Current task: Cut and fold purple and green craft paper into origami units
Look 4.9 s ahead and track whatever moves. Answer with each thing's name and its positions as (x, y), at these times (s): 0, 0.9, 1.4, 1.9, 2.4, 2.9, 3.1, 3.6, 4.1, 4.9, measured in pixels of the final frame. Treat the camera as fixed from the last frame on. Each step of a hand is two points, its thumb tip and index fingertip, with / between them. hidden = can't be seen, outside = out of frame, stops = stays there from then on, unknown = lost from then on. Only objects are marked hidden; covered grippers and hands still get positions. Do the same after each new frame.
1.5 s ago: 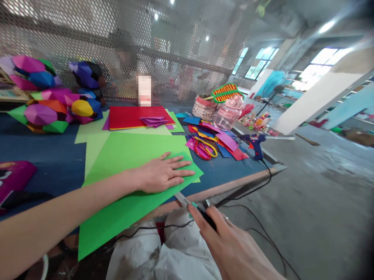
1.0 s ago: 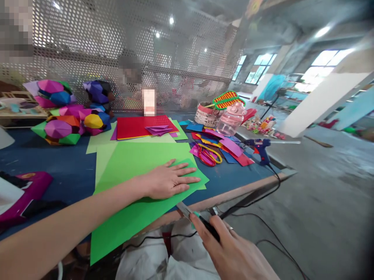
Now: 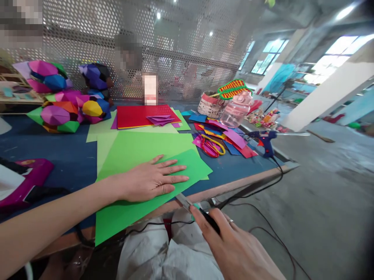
black and teal utility knife: (200, 211) (187, 215) (185, 217) (198, 199) (197, 209) (190, 212) (186, 215) (180, 219) (173, 222) (163, 224)
green paper strip: (151, 194) (154, 191) (156, 190) (174, 176) stops
right hand: (224, 243)/(192, 207) (209, 247)/(179, 210) (207, 250)/(176, 211) (225, 228)/(192, 196) (223, 242)/(191, 204) (213, 249)/(183, 208) (208, 252)/(178, 209) (202, 253)/(173, 213) (186, 253)/(167, 218) (176, 253)/(157, 222)

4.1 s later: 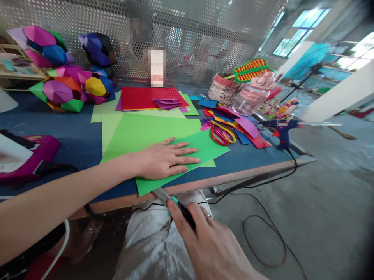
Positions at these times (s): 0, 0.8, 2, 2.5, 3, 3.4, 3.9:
black and teal utility knife: (178, 205) (169, 208) (239, 140) (250, 146) stops
green paper strip: (180, 160) (180, 160) (172, 156) (162, 138) (153, 134) (154, 132) (157, 129)
left hand: (188, 172)/(201, 163) (188, 172)/(202, 162) (174, 178)/(175, 135) (133, 145)/(151, 126) (154, 125)/(159, 119) (172, 149)/(177, 140) (175, 148)/(180, 141)
right hand: (189, 235)/(172, 201) (179, 234)/(162, 205) (246, 142)/(243, 132) (194, 143)/(184, 129) (178, 150)/(172, 135) (184, 142)/(180, 148) (183, 144)/(185, 151)

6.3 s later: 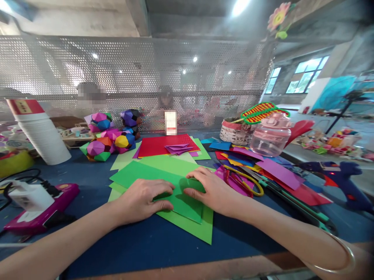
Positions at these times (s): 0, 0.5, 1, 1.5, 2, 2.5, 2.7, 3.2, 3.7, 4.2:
green paper strip: (159, 185) (159, 187) (159, 185) (159, 185) (158, 185) (154, 184) (152, 184) (155, 179) (153, 174) (139, 149)
left hand: (173, 206)/(173, 198) (172, 209)/(173, 198) (173, 201)/(174, 199) (171, 200)/(175, 190) (170, 196)/(174, 188) (169, 197)/(171, 188) (169, 197)/(170, 188) (164, 192)/(147, 212) (163, 165)/(172, 170) (163, 174)/(166, 169)
right hand: (185, 191)/(186, 179) (187, 182)/(188, 174) (190, 179)/(188, 173) (197, 192)/(184, 169) (196, 193)/(180, 173) (195, 193)/(180, 175) (197, 189)/(184, 182) (197, 177)/(197, 180) (202, 181)/(197, 188) (189, 181)/(200, 188)

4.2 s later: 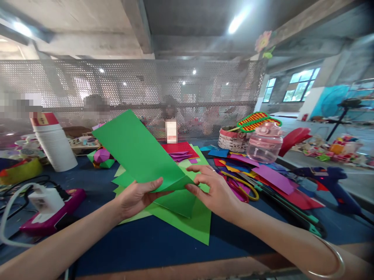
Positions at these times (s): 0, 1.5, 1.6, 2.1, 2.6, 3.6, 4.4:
green paper strip: (143, 156) (148, 159) (150, 160) (152, 162) (156, 163) (167, 160) (165, 156)
left hand: (164, 178)/(167, 174) (173, 189)/(174, 175) (175, 192)/(176, 178) (178, 193)/(178, 184) (178, 191)/(178, 184) (177, 193)/(157, 199) (177, 190)/(164, 197)
right hand: (187, 185)/(197, 191) (185, 183)/(191, 185) (185, 183)/(192, 186) (188, 180)/(198, 187) (188, 181)/(195, 177) (190, 177)/(196, 187) (191, 177)/(195, 186)

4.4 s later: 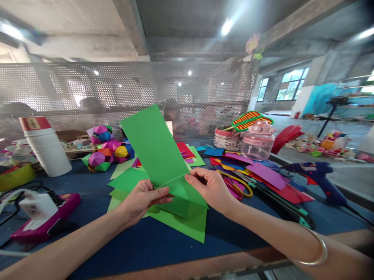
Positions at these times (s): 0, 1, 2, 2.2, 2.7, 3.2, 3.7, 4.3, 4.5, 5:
green paper strip: (160, 157) (165, 161) (156, 164) (162, 172) (158, 185) (161, 188) stops
left hand: (172, 190)/(159, 198) (173, 188)/(165, 196) (178, 194)/(173, 198) (170, 225)/(168, 238) (175, 210)/(187, 212) (175, 210)/(183, 215) (176, 210)/(184, 215) (176, 212)/(186, 213) stops
right hand: (185, 177)/(190, 186) (186, 174)/(193, 183) (182, 180)/(192, 189) (182, 182)/(191, 190) (179, 199)/(185, 204) (181, 201)/(185, 200) (185, 198)/(183, 195) (188, 217)/(180, 213) (180, 256)/(175, 220) (173, 261)/(174, 222)

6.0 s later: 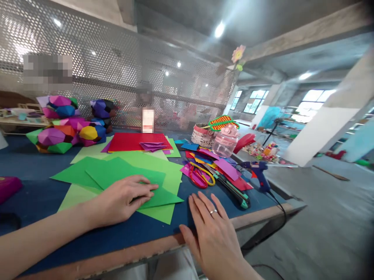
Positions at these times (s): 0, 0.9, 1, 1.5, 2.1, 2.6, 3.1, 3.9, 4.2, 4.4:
green paper strip: (131, 179) (119, 158) (115, 134) (91, 120) (98, 128) (99, 130) (89, 131) (73, 122) (73, 122) (77, 125)
left hand: (149, 197)/(156, 198) (133, 180)/(139, 183) (134, 174)/(129, 187) (125, 149)/(122, 151) (122, 151)/(118, 151) (121, 150)/(117, 150) (129, 160)/(128, 156) (129, 158)/(129, 156) (127, 156)/(128, 156) (126, 155)/(128, 155)
right hand: (182, 224)/(186, 199) (154, 175)/(165, 175) (149, 156)/(155, 158) (136, 164)/(139, 153) (139, 163)/(139, 151) (137, 165)/(136, 153) (134, 167)/(134, 160) (128, 169)/(134, 164) (129, 169)/(135, 165) (129, 170)/(136, 166)

